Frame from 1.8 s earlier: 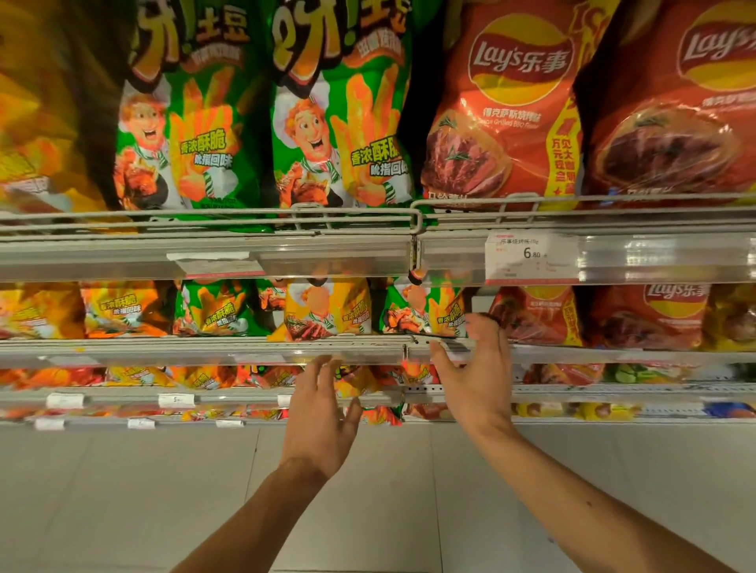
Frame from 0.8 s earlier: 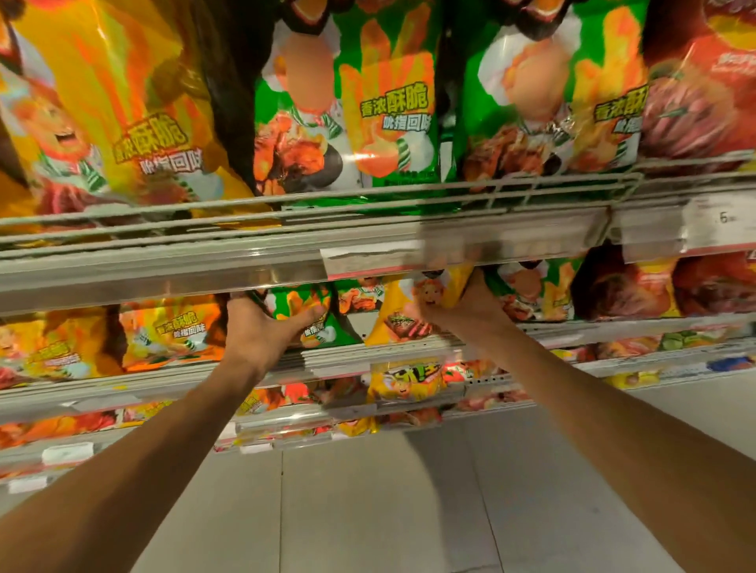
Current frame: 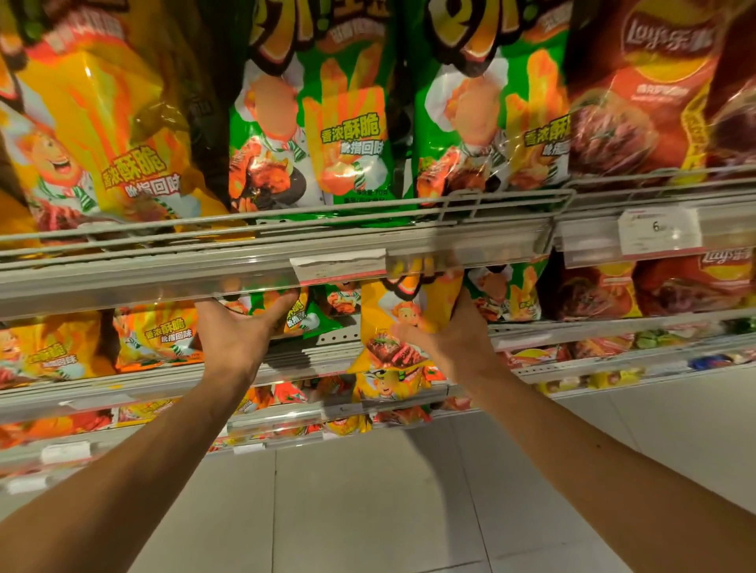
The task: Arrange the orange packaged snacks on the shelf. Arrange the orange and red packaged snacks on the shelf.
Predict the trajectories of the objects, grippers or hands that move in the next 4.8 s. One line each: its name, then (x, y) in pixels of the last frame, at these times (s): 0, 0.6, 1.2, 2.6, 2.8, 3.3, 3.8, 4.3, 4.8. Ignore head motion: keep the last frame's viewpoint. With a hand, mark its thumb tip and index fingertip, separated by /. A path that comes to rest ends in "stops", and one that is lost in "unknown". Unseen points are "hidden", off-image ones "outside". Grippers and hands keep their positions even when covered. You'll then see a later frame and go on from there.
green potato snack bag: (283, 313) (342, 304) (377, 300) (422, 306) stops
yellow potato snack bag: (405, 328) (539, 362) (519, 375) (281, 318) (267, 322) (268, 321) (237, 326) stops
left hand: (296, 294)/(254, 296) (381, 304)/(317, 276) (415, 303)/(364, 292) (190, 413)/(172, 354) (179, 400)/(171, 356) (178, 389)/(169, 353) (70, 398)/(26, 379) (53, 345)/(29, 316) (32, 336)/(19, 332)
right hand: (390, 330)/(427, 292) (509, 407)/(540, 365) (491, 427)/(523, 375) (246, 309)/(309, 287) (239, 321)/(297, 287) (246, 336)/(305, 300) (171, 364)/(212, 333) (99, 331)/(194, 307) (116, 329)/(193, 299)

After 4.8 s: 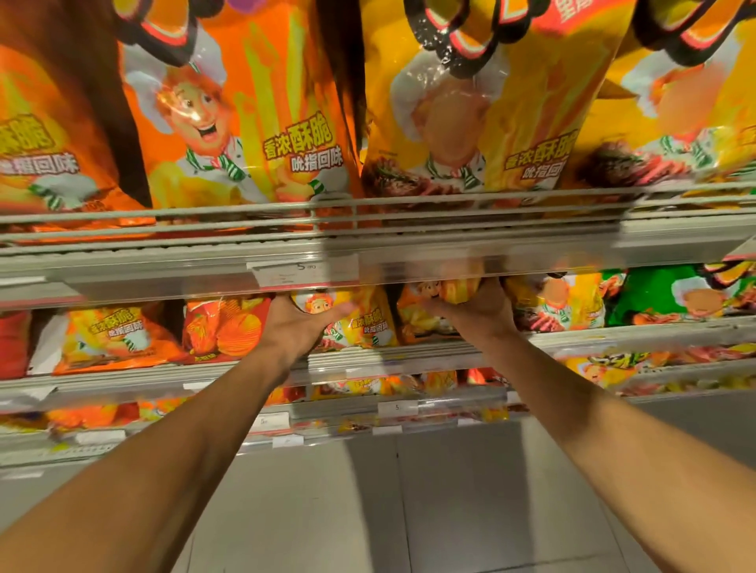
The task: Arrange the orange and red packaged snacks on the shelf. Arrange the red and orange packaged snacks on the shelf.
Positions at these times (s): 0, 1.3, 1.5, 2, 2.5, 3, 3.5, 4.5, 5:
orange potato snack bag: (437, 310) (654, 345) (645, 349) (560, 359) (342, 338) (337, 319) (333, 318) (304, 320) (304, 320)
yellow potato snack bag: (348, 317) (464, 309) (458, 309) (451, 310) stops
left hand: (357, 302)/(325, 298) (471, 292)/(454, 306) (464, 296)/(432, 316) (354, 366)/(332, 345) (265, 406)/(249, 354) (269, 403)/(249, 348) (264, 410)/(241, 358) (123, 330)/(107, 324) (95, 324)/(81, 330)
right hand: (417, 300)/(463, 275) (621, 392)/(660, 354) (618, 395)/(655, 360) (527, 411)/(571, 364) (312, 328)/(377, 291) (310, 315)/(375, 275) (330, 342)/(383, 303) (187, 325)/(243, 291) (189, 314)/(226, 289)

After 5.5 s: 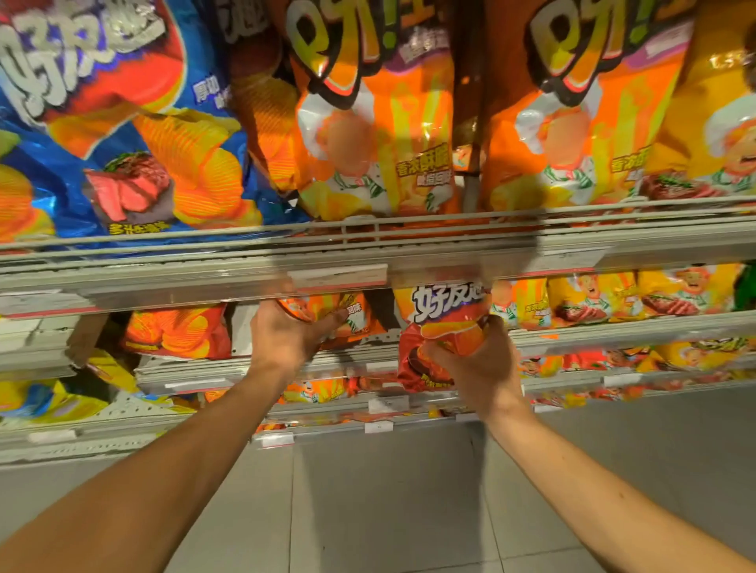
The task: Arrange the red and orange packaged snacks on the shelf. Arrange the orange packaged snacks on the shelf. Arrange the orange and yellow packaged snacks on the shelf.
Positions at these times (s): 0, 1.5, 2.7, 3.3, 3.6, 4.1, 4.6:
red ridged chip bag: (443, 334) (393, 339) (311, 322) (307, 295) stops
orange potato snack bag: (331, 317) hidden (415, 302) stops
red ridged chip bag: hidden hidden hidden (382, 382) (382, 382) (384, 383) (383, 366)
left hand: (349, 315)/(322, 299) (300, 375)/(279, 344) (286, 396)/(254, 344) (334, 420)/(305, 401) (333, 391)/(290, 380) (345, 394)/(282, 362) (342, 396)/(298, 371)
right hand: (420, 343)/(456, 315) (368, 359)/(411, 321) (291, 335)/(348, 297) (391, 403)/(401, 388) (385, 376)/(412, 354) (370, 394)/(416, 338) (368, 372)/(400, 343)

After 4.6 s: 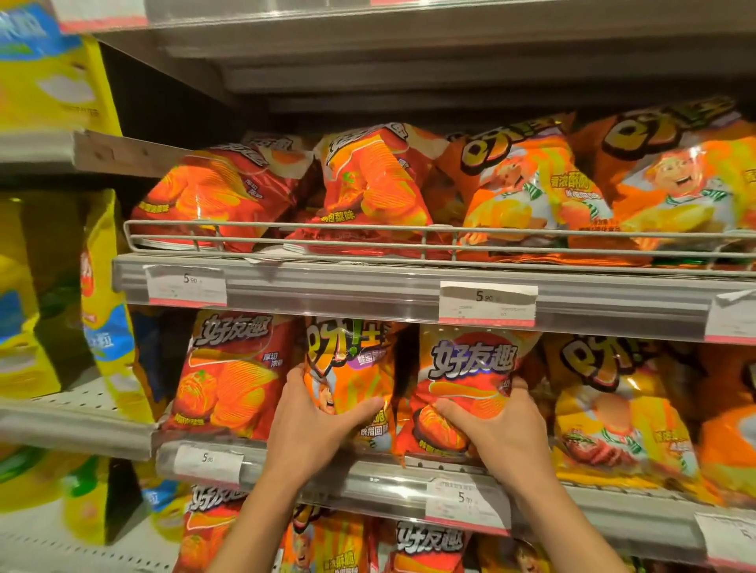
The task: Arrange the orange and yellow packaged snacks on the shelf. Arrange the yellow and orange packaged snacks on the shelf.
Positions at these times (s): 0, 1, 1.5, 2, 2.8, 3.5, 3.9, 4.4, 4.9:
orange potato snack bag: (351, 380) (470, 393) (474, 396) stops
red ridged chip bag: (463, 392) (626, 462) (472, 467) (362, 379) (347, 382) (335, 387) stops
yellow potato snack bag: (617, 411) (617, 411) (617, 411) (617, 411) (617, 411) (617, 411) (632, 412) (626, 411) (663, 411)
orange potato snack bag: (730, 423) (730, 423) (730, 423) (730, 423) (730, 423) (730, 423) outside outside outside
left hand: (386, 402)/(324, 367) (519, 408)/(439, 391) (412, 451)/(384, 420) (291, 507)/(282, 457) (309, 487)/(299, 448) (584, 485)/(566, 450) (678, 449)/(562, 386) (673, 430)/(598, 403) (721, 435)/(596, 362)
right hand: (435, 401)/(491, 381) (586, 492)/(645, 454) (443, 511)/(496, 459) (339, 369)/(409, 360) (312, 400)/(396, 374) outside outside outside outside

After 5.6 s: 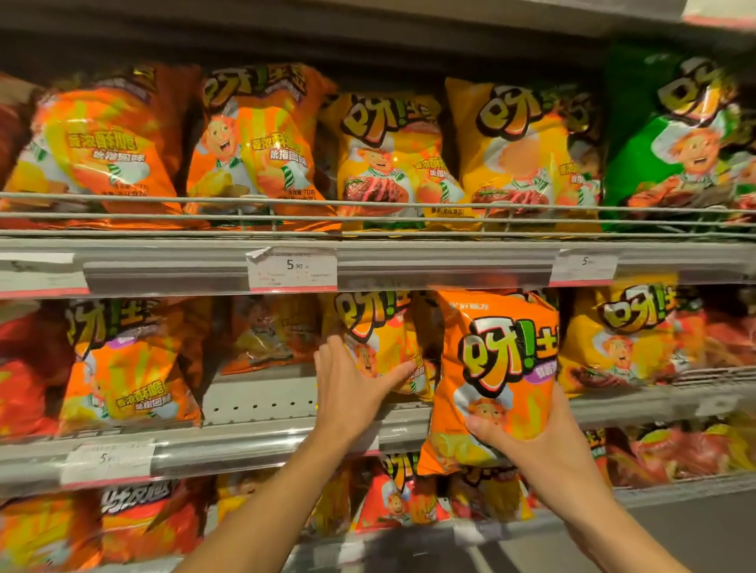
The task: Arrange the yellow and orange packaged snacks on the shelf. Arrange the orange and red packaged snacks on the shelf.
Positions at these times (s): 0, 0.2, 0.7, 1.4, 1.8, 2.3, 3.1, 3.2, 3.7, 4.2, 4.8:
yellow potato snack bag: (378, 343) (380, 344) (393, 347) stops
orange potato snack bag: (490, 380) (487, 384) (333, 416) (264, 353) (267, 349) (281, 357) stops
red potato snack bag: (498, 342) (498, 342) (498, 342) (498, 342) (498, 342) (498, 342) (510, 340) (512, 340) (549, 332) (586, 330) (624, 325)
yellow potato snack bag: (618, 334) (618, 334) (618, 334) (618, 334) (618, 334) (618, 334) (605, 337) (606, 339) (670, 361) (742, 433) (733, 451)
left hand: (413, 366)/(357, 350) (423, 381)/(366, 356) (255, 422)/(247, 413) (224, 453)/(220, 420) (239, 448)/(227, 419) (406, 406)/(406, 390) (551, 351)/(471, 334) (545, 350)/(481, 333) (574, 340)/(514, 316) (617, 356)/(551, 333) (642, 339)/(585, 333)
right hand: (470, 420)/(516, 357) (465, 428)/(518, 366) (301, 473)/(360, 378) (227, 369)/(308, 346) (248, 388)/(318, 347) (473, 406)/(474, 397) (604, 355)/(629, 317) (604, 352)/(622, 323) (672, 379)/(677, 360) (740, 455)/(752, 435) (725, 469)/(735, 453)

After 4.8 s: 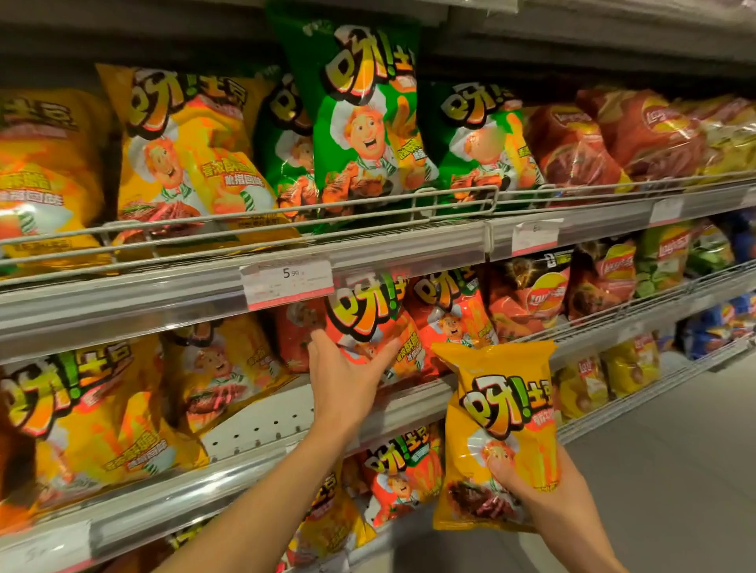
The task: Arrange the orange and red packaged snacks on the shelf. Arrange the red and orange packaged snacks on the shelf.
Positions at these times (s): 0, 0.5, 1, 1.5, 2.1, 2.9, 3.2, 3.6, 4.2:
yellow potato snack bag: (499, 435) (498, 442) (499, 462) (432, 483) (251, 395) (235, 385) stops
yellow potato snack bag: (325, 520) (325, 520) (325, 520) (325, 520) (325, 520) (325, 520) (325, 520) (325, 520) (318, 502)
left hand: (399, 339)/(351, 343) (409, 353)/(366, 346) (406, 347)/(360, 351) (355, 398)/(325, 360) (189, 540)/(201, 468) (204, 563)/(215, 524) outside outside outside/(211, 565)
right hand: (482, 463)/(510, 432) (486, 467)/(519, 441) (494, 498)/(524, 459) (429, 539)/(470, 448) (247, 400)/(285, 372) (254, 423)/(302, 377) (308, 533)/(326, 498) (299, 556)/(350, 500) (298, 545)/(317, 500)

